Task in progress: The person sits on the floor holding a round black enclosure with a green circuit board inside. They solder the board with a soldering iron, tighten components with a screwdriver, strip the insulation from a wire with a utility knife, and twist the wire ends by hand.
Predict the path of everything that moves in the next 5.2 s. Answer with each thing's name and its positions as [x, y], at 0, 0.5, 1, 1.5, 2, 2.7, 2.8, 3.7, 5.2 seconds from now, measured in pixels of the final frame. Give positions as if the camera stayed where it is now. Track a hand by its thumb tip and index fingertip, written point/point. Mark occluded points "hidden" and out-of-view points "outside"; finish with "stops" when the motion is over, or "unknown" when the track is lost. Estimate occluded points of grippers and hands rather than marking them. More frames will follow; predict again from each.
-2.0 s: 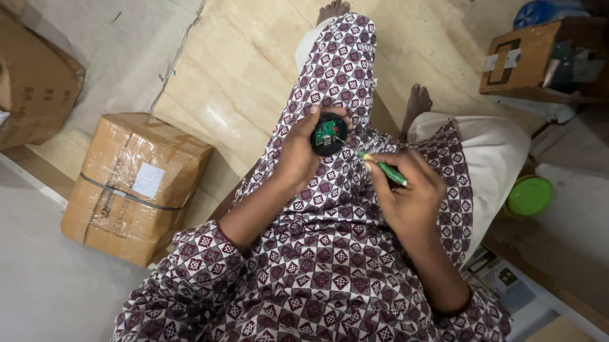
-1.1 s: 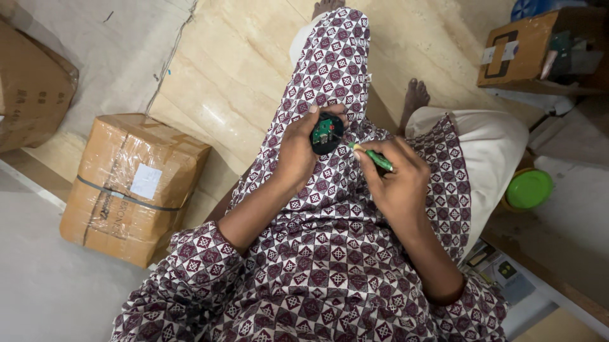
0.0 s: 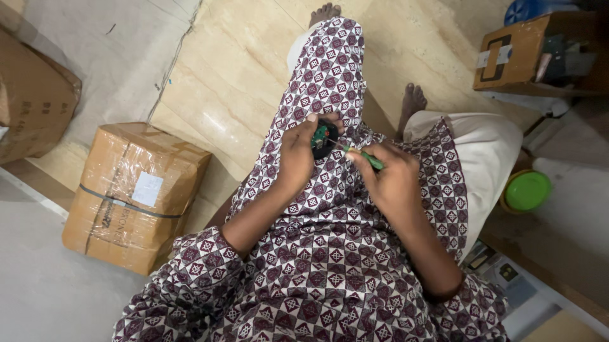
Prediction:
round black enclosure with green circuit board: [324, 139] [322, 137] [320, 135] [320, 136] [320, 134] [319, 136] [319, 136] [388, 173] [407, 194]
green-handled screwdriver: [363, 156] [355, 151] [356, 148] [355, 146] [354, 144] [351, 145] [352, 145] [486, 204] [432, 247]
left hand: [314, 106]/[342, 109] [309, 104]/[339, 109] [309, 103]/[337, 107] [311, 100]/[339, 108] [310, 100]/[338, 107] [307, 102]/[336, 105] [306, 100]/[336, 103] [375, 126]/[429, 143] [408, 168]/[450, 173]
right hand: [350, 157]/[360, 155] [348, 149]/[357, 154] [347, 147]/[354, 150] [344, 142]/[354, 146] [343, 142]/[348, 143] [343, 144]/[346, 139] [339, 146]/[344, 135] [489, 214]/[499, 203] [422, 255]/[440, 252]

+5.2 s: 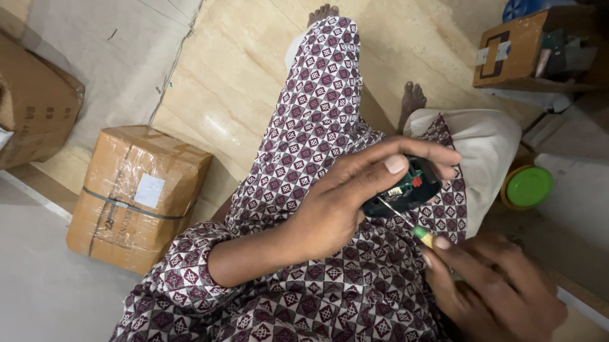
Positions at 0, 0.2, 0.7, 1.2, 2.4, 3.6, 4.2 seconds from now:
round black enclosure with green circuit board: [402, 187] [403, 188] [401, 189] [400, 189] [403, 190] [394, 188] [359, 175]
green-handled screwdriver: [430, 241] [431, 241] [426, 240] [429, 243] [429, 241] [521, 258] outside
left hand: [402, 161]/[445, 165] [399, 162]/[443, 168] [400, 160]/[440, 167] [398, 155]/[441, 165] [398, 156]/[442, 167] [377, 130]/[434, 156] [339, 146]/[369, 145]
right hand: [421, 250]/[438, 246] [426, 249]/[435, 258] [425, 243]/[444, 239] [422, 243]/[431, 257] [416, 247]/[427, 260] [548, 280]/[542, 249] outside

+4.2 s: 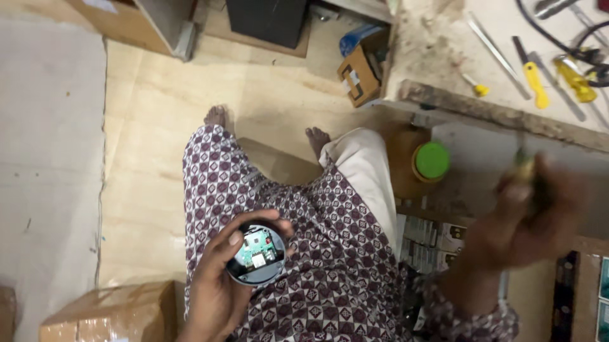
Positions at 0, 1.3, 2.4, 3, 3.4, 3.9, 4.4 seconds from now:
round black enclosure with green circuit board: [255, 253] [390, 84] [446, 56] stops
green-handled screwdriver: [524, 169] [519, 54] stops
short white wire with yellow connector: [474, 84] [459, 180] [379, 191] [378, 202] [371, 197] [368, 205] [333, 193]
left hand: [238, 232]/[273, 213] [366, 70]/[382, 41] [372, 202]/[368, 198] [373, 215]/[378, 206] [364, 207]/[365, 203] [355, 215]/[359, 207] [324, 206]/[328, 193]
right hand: [529, 182]/[538, 168] [475, 181]/[479, 177] [391, 190]/[396, 160] [397, 197]/[414, 182] [389, 200]/[397, 192] [374, 206]/[384, 199] [544, 88]/[548, 83]

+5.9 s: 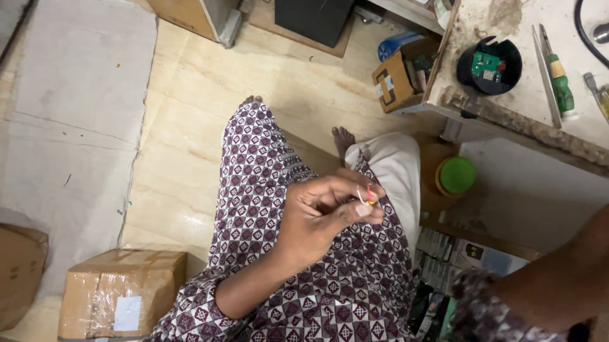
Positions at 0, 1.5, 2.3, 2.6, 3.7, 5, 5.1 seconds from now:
short white wire with yellow connector: [367, 199] [382, 232] stops
yellow-handled utility knife: hidden [396, 251] [403, 243] [399, 236] [390, 257] [382, 265] [382, 267]
left hand: [362, 206]/[368, 197] [375, 230]/[377, 222] [377, 237]/[380, 231] [377, 232]/[381, 226] [379, 241]/[385, 232] stops

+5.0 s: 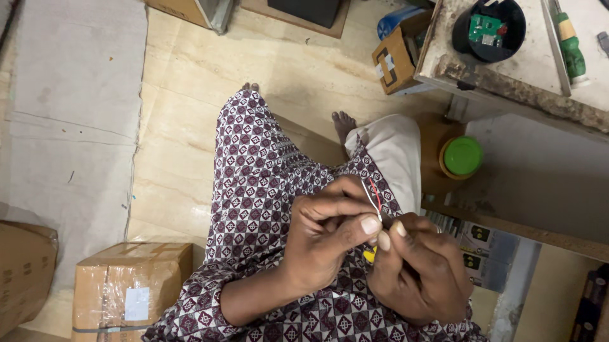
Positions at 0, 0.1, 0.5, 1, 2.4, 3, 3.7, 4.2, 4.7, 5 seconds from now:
short white wire with yellow connector: [380, 217] [381, 217] [370, 209] [380, 214] [380, 210] [387, 204] [373, 194] [384, 202] [430, 138] [446, 120]
yellow-handled utility knife: [373, 251] [374, 252] [367, 245] [397, 231] [394, 250] [407, 237] [403, 220] [396, 210] [467, 172] [469, 152]
left hand: [371, 225]/[379, 220] [372, 225]/[380, 219] [366, 214]/[375, 207] [369, 220]/[376, 219] [366, 210]/[376, 213] [374, 219]/[380, 206] [360, 211]/[366, 196] [368, 215]/[375, 202] [413, 147]/[419, 132] [432, 129]/[437, 114]
right hand: [389, 224]/[400, 226] [390, 225]/[402, 225] [384, 215]/[392, 214] [410, 212]/[409, 205] [385, 209]/[387, 202] [407, 197]/[397, 196] [420, 198]/[433, 187] [399, 211]/[409, 209] [465, 176]/[475, 180] [471, 154]/[478, 160]

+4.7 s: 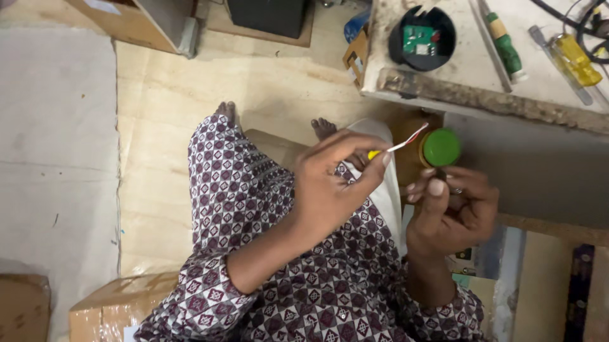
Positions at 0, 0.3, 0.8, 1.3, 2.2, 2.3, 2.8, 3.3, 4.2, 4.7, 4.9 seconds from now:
short white wire with yellow connector: [396, 147] [409, 128] [409, 127] [408, 127] [409, 126] [409, 125] [407, 127] [409, 122] [410, 130] stops
yellow-handled utility knife: [440, 175] [439, 154] [449, 162] [444, 164] [442, 162] [441, 162] [441, 165] [440, 159] hidden hidden hidden
left hand: [381, 158]/[384, 143] [397, 138]/[399, 123] [396, 138]/[394, 126] [396, 139]/[394, 125] [400, 137]/[394, 124] [399, 137]/[394, 126] [399, 138]/[394, 125] [401, 134]/[396, 124] [398, 139]/[394, 127] stops
right hand: [438, 179]/[449, 182] [441, 157]/[448, 161] [434, 142]/[445, 145] [424, 145]/[437, 140] [420, 139]/[434, 132] [419, 139]/[434, 133] [418, 142]/[431, 134] [415, 134]/[429, 128] [411, 135]/[419, 137] [416, 137]/[423, 133] [418, 139]/[422, 138]

